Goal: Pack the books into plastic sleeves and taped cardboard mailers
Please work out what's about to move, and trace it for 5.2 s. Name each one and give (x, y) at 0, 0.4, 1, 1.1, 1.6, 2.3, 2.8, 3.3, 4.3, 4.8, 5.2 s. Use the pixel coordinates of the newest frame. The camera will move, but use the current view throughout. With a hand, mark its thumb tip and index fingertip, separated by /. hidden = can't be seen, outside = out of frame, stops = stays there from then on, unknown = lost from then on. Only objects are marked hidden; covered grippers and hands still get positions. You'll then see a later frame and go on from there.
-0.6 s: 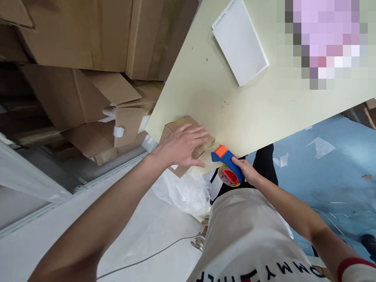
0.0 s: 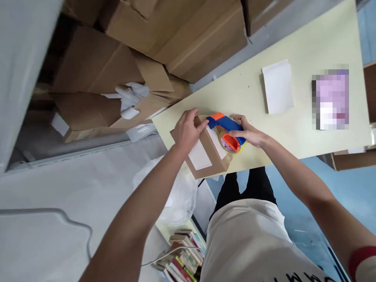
blue and orange tape dispenser: (228, 132) (228, 135) (245, 177) (243, 161) (235, 130) (228, 132) (240, 163) (232, 137) (237, 167) (235, 176) (227, 191)
small cardboard mailer box: (203, 149) (199, 155) (199, 155) (200, 149) (192, 140) (195, 150) (197, 153) (192, 145) (186, 144) (188, 143) (177, 158)
left hand: (206, 122)/(201, 110) (206, 128)/(206, 117) (198, 124)/(195, 112) (192, 125)/(181, 110) (212, 134)/(205, 108) (199, 129)/(188, 109) (199, 125)/(195, 113) (182, 134)/(162, 125) (198, 135)/(182, 119) (198, 136)/(183, 119) (167, 167)/(154, 140)
right hand: (228, 132)/(229, 119) (233, 144)/(225, 120) (251, 185)/(246, 160) (247, 170)/(245, 146) (242, 139)/(232, 117) (226, 132)/(223, 120) (248, 168)/(236, 146) (236, 145)/(232, 127) (246, 175)/(239, 150) (241, 182)/(228, 165) (232, 205)/(228, 178)

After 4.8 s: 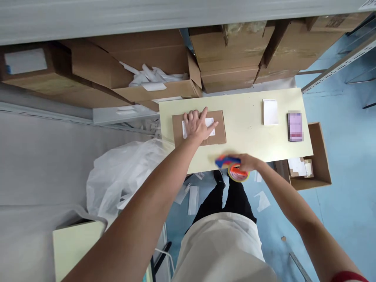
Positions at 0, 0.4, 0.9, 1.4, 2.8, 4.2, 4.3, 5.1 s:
blue and orange tape dispenser: (233, 167) (236, 164) (206, 175) (236, 62) outside stops
small cardboard mailer box: (199, 129) (199, 130) (191, 135) (191, 135) (198, 130) (215, 138) stops
left hand: (216, 122)/(206, 108) (203, 126)/(190, 109) (208, 198)/(203, 176) (222, 62)/(200, 48) (181, 147)/(175, 139) (194, 135)/(189, 125) (203, 132)/(203, 123) (261, 125)/(255, 122)
right hand: (237, 172)/(226, 158) (241, 174)/(239, 152) (217, 192)/(211, 193) (252, 114)/(248, 99) (223, 152)/(221, 132) unknown

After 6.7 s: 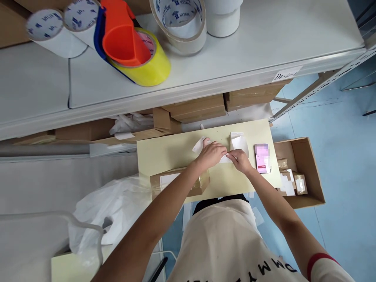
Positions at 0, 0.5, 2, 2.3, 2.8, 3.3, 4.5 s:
white shipping label: (213, 151) (205, 142) (118, 273) (121, 279) (143, 273) (164, 260) (148, 247)
white label sheet: (226, 158) (231, 152) (237, 149) stops
left hand: (223, 150)/(222, 157) (210, 134)/(212, 137) outside outside outside outside/(170, 269) (163, 266)/(170, 266)
right hand: (226, 154)/(224, 158) (234, 152)/(235, 144) outside/(126, 275) outside/(125, 276) outside/(143, 277) (169, 271)/(161, 265) (165, 268)/(160, 261)

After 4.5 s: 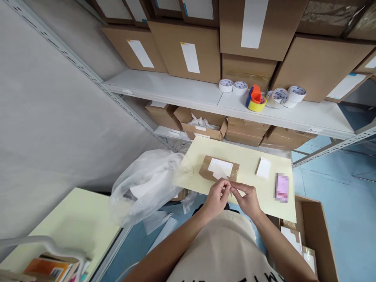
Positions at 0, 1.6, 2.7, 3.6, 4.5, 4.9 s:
white shipping label: (221, 175) (212, 159) (214, 169) (219, 169) stops
right hand: (230, 188)/(225, 186) (218, 162)/(218, 168) (226, 171)/(225, 173) (228, 172)/(227, 170) (227, 167)/(225, 172) (222, 172)/(228, 166)

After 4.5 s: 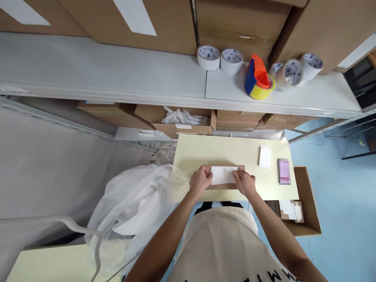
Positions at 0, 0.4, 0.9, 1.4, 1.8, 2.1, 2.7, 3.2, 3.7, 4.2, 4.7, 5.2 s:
small cardboard mailer box: (224, 177) (225, 173) (224, 173) (224, 171) (227, 173) (226, 174) (221, 172) (272, 188) (307, 217) (307, 203) stops
white shipping label: (224, 175) (226, 174) (224, 176) (221, 174) (223, 175) (225, 174) (230, 176) (309, 203) (353, 238) hidden hidden hidden
left hand: (210, 173)/(208, 173) (218, 178)/(218, 169) (210, 204)/(220, 183) (215, 178)/(215, 164) (214, 172)/(204, 156) (210, 177)/(204, 164) (217, 171)/(214, 168) (305, 189)/(292, 180) (350, 221)/(341, 207) (306, 209)/(304, 203) (268, 197)/(263, 194) (251, 187)/(246, 184)
right hand: (234, 171)/(232, 176) (230, 180)/(233, 168) (223, 198)/(224, 179) (224, 183)/(227, 169) (229, 183)/(233, 171) (239, 179)/(248, 173) (250, 180)/(247, 173) (332, 226)/(319, 215) unknown

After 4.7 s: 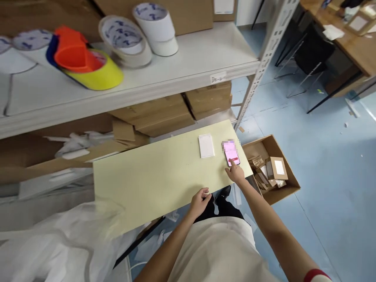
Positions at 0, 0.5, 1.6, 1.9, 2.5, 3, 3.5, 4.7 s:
large translucent plastic bag: (56, 247) (56, 247) (56, 247) (64, 267) outside outside outside outside
left hand: (211, 194)/(209, 191) (186, 192)/(186, 189) outside outside outside outside unknown
right hand: (226, 169)/(228, 160) (212, 171)/(214, 162) outside (60, 278)/(64, 272) outside unknown

